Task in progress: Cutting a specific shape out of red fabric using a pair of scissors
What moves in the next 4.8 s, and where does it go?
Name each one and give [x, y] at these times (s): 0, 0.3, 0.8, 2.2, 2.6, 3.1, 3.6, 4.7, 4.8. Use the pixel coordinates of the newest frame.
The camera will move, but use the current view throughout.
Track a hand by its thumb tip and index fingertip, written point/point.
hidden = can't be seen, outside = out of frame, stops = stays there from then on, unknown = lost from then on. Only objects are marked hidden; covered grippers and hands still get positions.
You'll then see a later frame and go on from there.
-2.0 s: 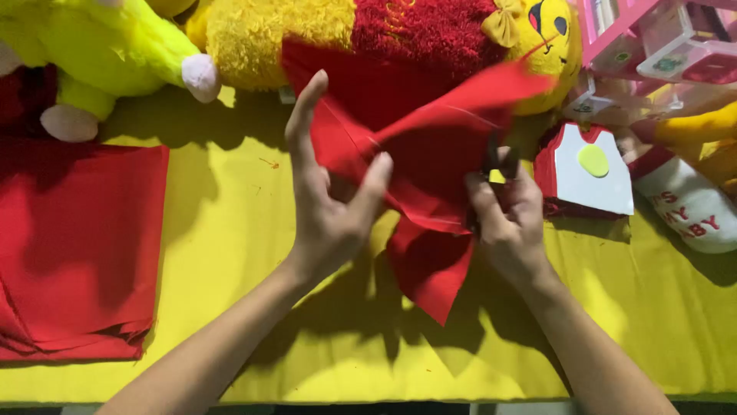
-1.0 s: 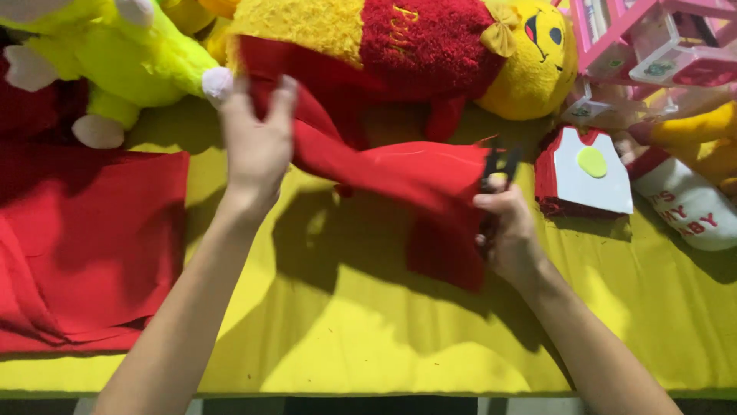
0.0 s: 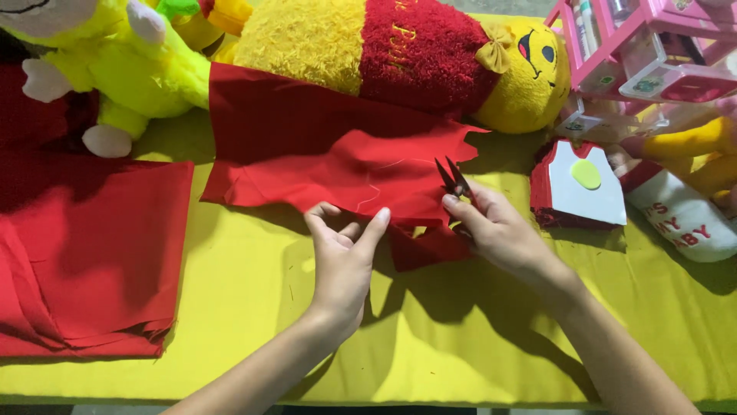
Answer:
small black thread snips: [457, 187] [446, 232] [445, 206] [434, 213] [433, 212] [433, 213] [432, 213] stops
left hand: [384, 210]/[343, 208] [376, 220]/[368, 185] [406, 199]/[366, 150] [403, 202]/[354, 137] [404, 203]/[355, 139] [405, 205]/[357, 142] [405, 206]/[357, 141] [409, 213]/[366, 142] [409, 213]/[365, 141]
right hand: [442, 196]/[435, 206] [433, 242]/[419, 198] [453, 213]/[430, 211] [444, 219]/[432, 241] [442, 222]/[422, 222] [444, 223]/[425, 214] [444, 223]/[425, 216] [435, 218]/[446, 253] [437, 218]/[449, 251]

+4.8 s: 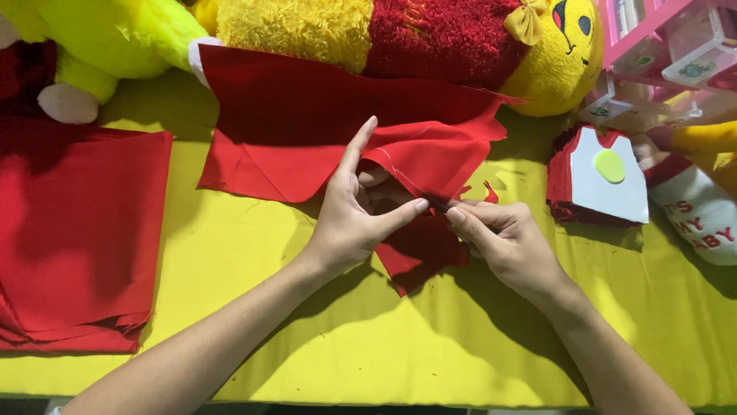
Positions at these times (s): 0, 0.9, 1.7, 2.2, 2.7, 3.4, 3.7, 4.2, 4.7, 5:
red fabric piece with chalk outline: [351, 130] [357, 137] [357, 136] [359, 138] [361, 138] stops
small black thread snips: [440, 205] [439, 204] [440, 202] [443, 213] [440, 216] [439, 214] [438, 213] [445, 210] [462, 216] [480, 214]
left hand: [420, 207]/[373, 121] [428, 211]/[380, 119] [413, 190]/[392, 123] [419, 205]/[406, 130] [420, 211]/[411, 136] [419, 214]/[408, 130] [426, 216]/[414, 127] [389, 179]/[398, 131] [405, 187]/[397, 149] [400, 179]/[393, 151]
right hand: [450, 213]/[461, 250] [449, 208]/[474, 243] [449, 208]/[477, 242] [454, 215]/[494, 247] [449, 220]/[487, 249] [445, 218]/[479, 261] [444, 218]/[476, 259] [456, 212]/[477, 251] [479, 224]/[464, 249] [497, 213]/[464, 212]

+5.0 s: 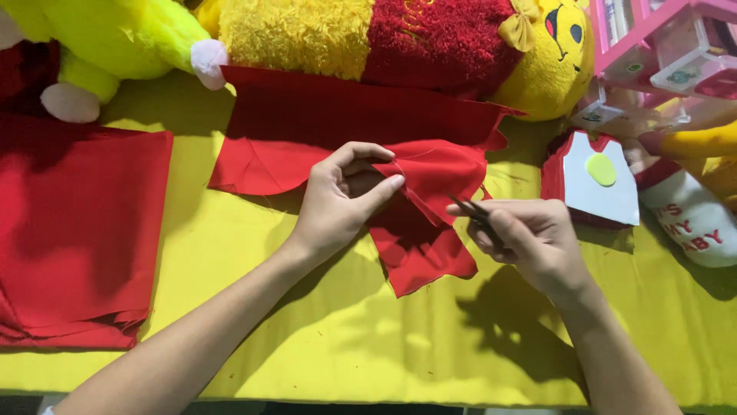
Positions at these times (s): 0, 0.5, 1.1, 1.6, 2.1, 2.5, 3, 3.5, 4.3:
red fabric piece with chalk outline: [362, 135] [363, 136] [362, 137] [362, 134] [361, 134] [361, 134] [361, 135] [361, 138] [367, 157]
small black thread snips: [474, 214] [432, 211] [431, 210] [431, 208] [431, 208] [430, 210] [430, 208] [433, 209] [468, 202]
left hand: [397, 180]/[391, 153] [400, 182]/[394, 151] [404, 187]/[400, 156] [408, 188]/[400, 149] [409, 191]/[400, 149] [406, 191]/[398, 149] [407, 189]/[398, 147] [398, 175]/[394, 161] [422, 206]/[427, 193]
right hand: [491, 213]/[459, 213] [449, 215]/[429, 217] [448, 217]/[439, 245] [445, 217]/[424, 206] [444, 217]/[425, 203] [444, 218]/[426, 207] [441, 217]/[422, 205] [443, 216]/[426, 204] [446, 211]/[444, 204]

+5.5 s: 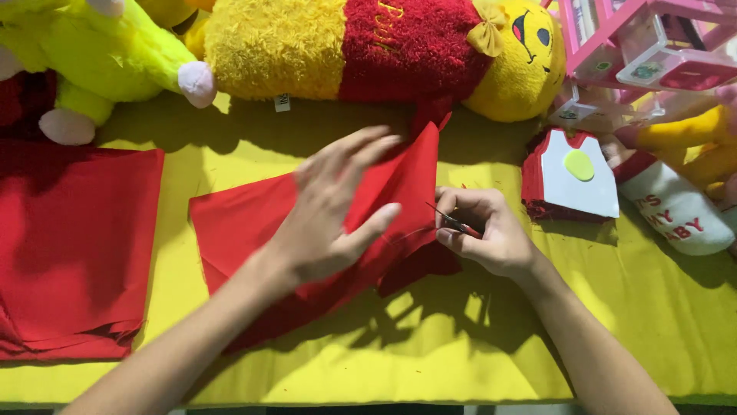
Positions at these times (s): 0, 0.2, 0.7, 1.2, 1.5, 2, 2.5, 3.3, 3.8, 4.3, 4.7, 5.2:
red fabric piece with chalk outline: [328, 259] [329, 254] [320, 260] [318, 265] [314, 268] [313, 273] [324, 266] [328, 251] [331, 259] [335, 255] stops
small black thread snips: [457, 225] [459, 221] [441, 220] [457, 233] [440, 230] [426, 228] [457, 250] [445, 225] [438, 235] [439, 229] [431, 230] [428, 236]
left hand: [392, 210]/[395, 142] [435, 198]/[455, 162] [400, 219]/[398, 197] [401, 258]/[417, 200] [386, 246]/[401, 195] [375, 216]/[392, 219] [392, 235]/[397, 175] [392, 183]/[379, 134] [379, 217]/[389, 150] [382, 212]/[392, 139] stops
right hand: [438, 234]/[447, 236] [441, 235]/[440, 233] [432, 226]/[421, 214] [445, 244]/[430, 245] [427, 243]/[413, 224] [433, 226]/[419, 241] [462, 245]/[445, 259] [447, 228]/[428, 226] [446, 235]/[426, 235] [450, 228]/[438, 255] [439, 233]/[427, 255] [434, 242]/[433, 266]

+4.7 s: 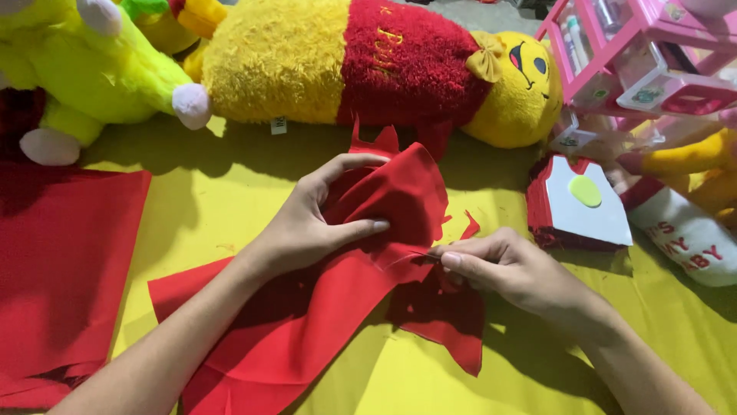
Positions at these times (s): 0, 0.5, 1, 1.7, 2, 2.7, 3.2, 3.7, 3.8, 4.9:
red fabric piece with chalk outline: [332, 277] [330, 279] [332, 282] [331, 286] [333, 285] [332, 293] [338, 298] [339, 296] [339, 296] [333, 289]
small black thread snips: [435, 257] [432, 264] [432, 269] [433, 272] [434, 274] [427, 281] [426, 283] [426, 285] [429, 284] [422, 278]
left hand: [386, 229]/[390, 157] [384, 232]/[391, 161] [385, 236]/[393, 163] [386, 242]/[396, 169] [390, 246]/[403, 172] [399, 256]/[414, 186] [413, 257]/[425, 188] [412, 255]/[423, 191] [410, 253]/[420, 188] [404, 242]/[410, 186]
right hand: [445, 260]/[433, 285] [439, 270]/[439, 298] [447, 276]/[425, 281] [442, 279]/[425, 292] [438, 280]/[427, 300] [433, 288]/[451, 314] [431, 292]/[456, 317] [438, 292]/[458, 318] [436, 291]/[463, 319] [427, 285]/[446, 315]

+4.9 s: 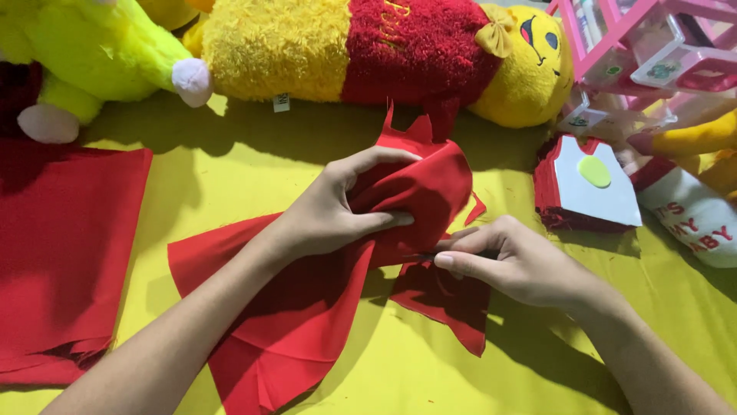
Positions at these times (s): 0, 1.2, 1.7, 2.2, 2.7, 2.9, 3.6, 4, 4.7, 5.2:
small black thread snips: [428, 256] [422, 260] [418, 262] [416, 262] [414, 264] [422, 258] [415, 260] [411, 263] [409, 265] [408, 271]
left hand: [412, 218]/[418, 161] [411, 219]/[421, 164] [412, 225]/[424, 164] [417, 227]/[431, 168] [417, 229]/[432, 170] [413, 224]/[427, 166] [415, 225]/[428, 168] [414, 226]/[429, 171] [412, 222]/[427, 169] [420, 233]/[439, 173]
right hand: [434, 262]/[452, 293] [424, 263]/[437, 297] [429, 271]/[455, 292] [428, 273]/[453, 292] [431, 275]/[450, 293] [437, 269]/[454, 289] [430, 271]/[452, 291] [423, 272]/[446, 291] [421, 275]/[444, 291] [420, 283]/[456, 300]

